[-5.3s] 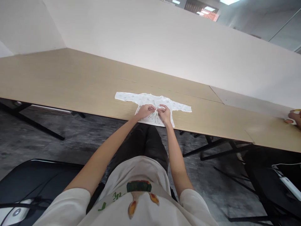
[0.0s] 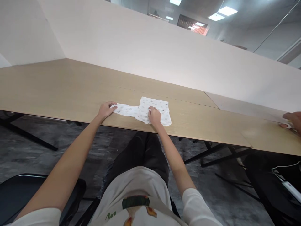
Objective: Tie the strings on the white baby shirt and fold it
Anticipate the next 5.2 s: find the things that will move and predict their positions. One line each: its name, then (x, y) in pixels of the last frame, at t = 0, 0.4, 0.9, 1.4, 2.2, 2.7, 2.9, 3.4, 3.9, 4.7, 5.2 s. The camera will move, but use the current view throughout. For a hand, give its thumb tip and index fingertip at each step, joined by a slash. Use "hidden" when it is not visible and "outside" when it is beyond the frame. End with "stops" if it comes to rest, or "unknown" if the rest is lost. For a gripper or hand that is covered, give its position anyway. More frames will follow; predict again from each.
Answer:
left hand: (116, 107)/(117, 105) (124, 100)/(123, 96) (163, 117)/(164, 110) (136, 118)/(141, 118) (137, 111)/(140, 111) (141, 104)/(143, 105) (140, 104)/(142, 104) (136, 101)/(139, 101) (141, 104)/(143, 105) (142, 107)/(142, 106) (142, 107)/(142, 106)
right hand: (151, 111)/(149, 108) (124, 164)/(122, 162) (122, 170)/(121, 170) (173, 128)/(169, 124) (178, 116)/(173, 115) (170, 111)/(168, 111) (171, 109)/(169, 110) (177, 109)/(173, 110) (175, 109)/(172, 111) (168, 111)/(168, 111) (169, 111)/(169, 112)

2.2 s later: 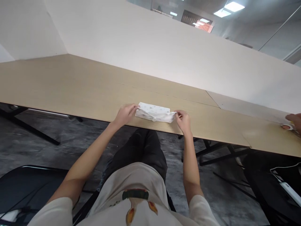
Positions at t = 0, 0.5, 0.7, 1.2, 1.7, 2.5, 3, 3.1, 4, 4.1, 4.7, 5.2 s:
white patterned baby shirt: (155, 113) (154, 110) (153, 111) (154, 110) (154, 111) (154, 113) (154, 112) (154, 112) (156, 99) (159, 92) (154, 109) (151, 113)
left hand: (137, 108)/(140, 108) (141, 102)/(143, 102) (141, 101)/(142, 102) (136, 98)/(139, 99) (141, 102)/(143, 103) (142, 105)/(142, 104) (142, 105)/(142, 104) (142, 105)/(142, 104) (144, 86)/(142, 87) (144, 75)/(143, 77) (143, 91)/(138, 91) (131, 99)/(125, 98)
right hand: (177, 114)/(173, 113) (170, 109)/(168, 110) (171, 108)/(169, 109) (177, 107)/(173, 108) (175, 108)/(172, 109) (168, 109)/(168, 109) (169, 109)/(169, 110) (168, 109)/(169, 110) (177, 94)/(176, 96) (184, 85)/(181, 88) (174, 94)/(176, 97) (181, 111)/(180, 108)

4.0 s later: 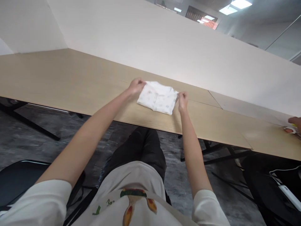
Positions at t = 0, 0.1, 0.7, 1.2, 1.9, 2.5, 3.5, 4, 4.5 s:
white patterned baby shirt: (158, 98) (160, 91) (154, 108) (152, 112) stops
left hand: (145, 83)/(144, 84) (146, 72)/(144, 74) (144, 89)/(139, 89) (131, 97)/(125, 96) (130, 100)/(126, 98) (152, 102)/(152, 103) (153, 102)/(154, 103) stops
right hand: (179, 93)/(177, 95) (186, 84)/(183, 87) (176, 93)/(178, 96) (182, 110)/(181, 107) (167, 111)/(167, 110) (155, 103)/(152, 103) (158, 103)/(156, 102) (156, 103)/(156, 101) (155, 102)/(155, 100)

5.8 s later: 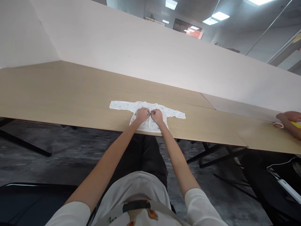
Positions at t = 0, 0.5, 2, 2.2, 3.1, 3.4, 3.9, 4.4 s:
left hand: (149, 113)/(149, 113) (150, 112)/(150, 112) (150, 113)/(152, 111) (151, 114)/(151, 112) (149, 119)/(149, 119) (150, 118)/(150, 119) (151, 118)/(151, 118) (151, 119)/(152, 117)
right hand: (152, 113)/(150, 113) (153, 112)/(151, 112) (152, 111)/(152, 110) (152, 112)/(152, 110) (151, 119)/(149, 116) (151, 119)/(150, 116) (152, 119)/(151, 114) (155, 118)/(154, 112)

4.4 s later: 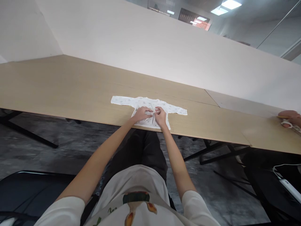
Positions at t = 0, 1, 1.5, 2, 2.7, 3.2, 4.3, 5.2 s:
left hand: (152, 115)/(153, 113) (146, 104)/(149, 103) (152, 104)/(152, 104) (151, 104)/(153, 104) (150, 103)/(152, 103) (152, 104)/(152, 104) (150, 107)/(151, 108) (150, 108)/(153, 107)
right hand: (156, 113)/(155, 108) (149, 105)/(153, 106) (155, 105)/(154, 104) (155, 105)/(153, 104) (155, 104)/(152, 104) (153, 105)/(152, 105) (153, 105)/(152, 109) (156, 110)/(153, 106)

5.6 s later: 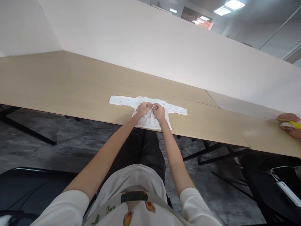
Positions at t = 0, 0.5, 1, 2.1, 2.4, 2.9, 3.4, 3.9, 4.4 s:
left hand: (151, 106)/(153, 106) (151, 108)/(153, 105) (149, 108)/(151, 107) (153, 115)/(152, 115) (153, 114)/(153, 115) (152, 113)/(153, 113) (152, 113)/(153, 111) (149, 115)/(152, 114) (150, 118)/(152, 114)
right hand: (155, 108)/(152, 105) (155, 109)/(153, 105) (154, 109)/(152, 109) (155, 114)/(154, 110) (155, 113)/(154, 110) (155, 115)/(153, 110) (154, 115)/(152, 110) (155, 115)/(152, 112) (153, 116)/(151, 114)

